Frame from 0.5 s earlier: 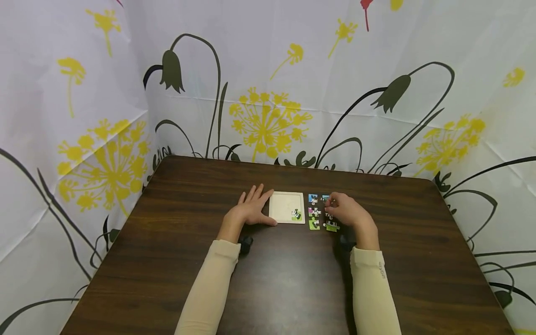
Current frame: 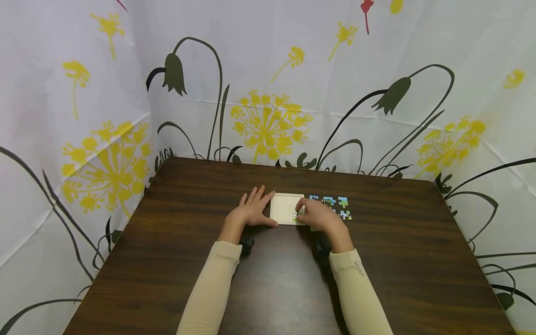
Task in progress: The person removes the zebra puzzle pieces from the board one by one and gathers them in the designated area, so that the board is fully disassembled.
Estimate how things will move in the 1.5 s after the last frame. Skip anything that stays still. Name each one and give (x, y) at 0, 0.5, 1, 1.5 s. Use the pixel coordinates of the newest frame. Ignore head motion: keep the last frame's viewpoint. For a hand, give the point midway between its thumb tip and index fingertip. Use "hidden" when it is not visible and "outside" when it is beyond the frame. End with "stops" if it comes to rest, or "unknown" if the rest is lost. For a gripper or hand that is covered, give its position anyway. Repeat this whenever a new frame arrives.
green corner zebra puzzle piece: (296, 216) (298, 216) (317, 206) (349, 228)
right hand: (286, 214) (290, 210) (308, 204) (341, 219)

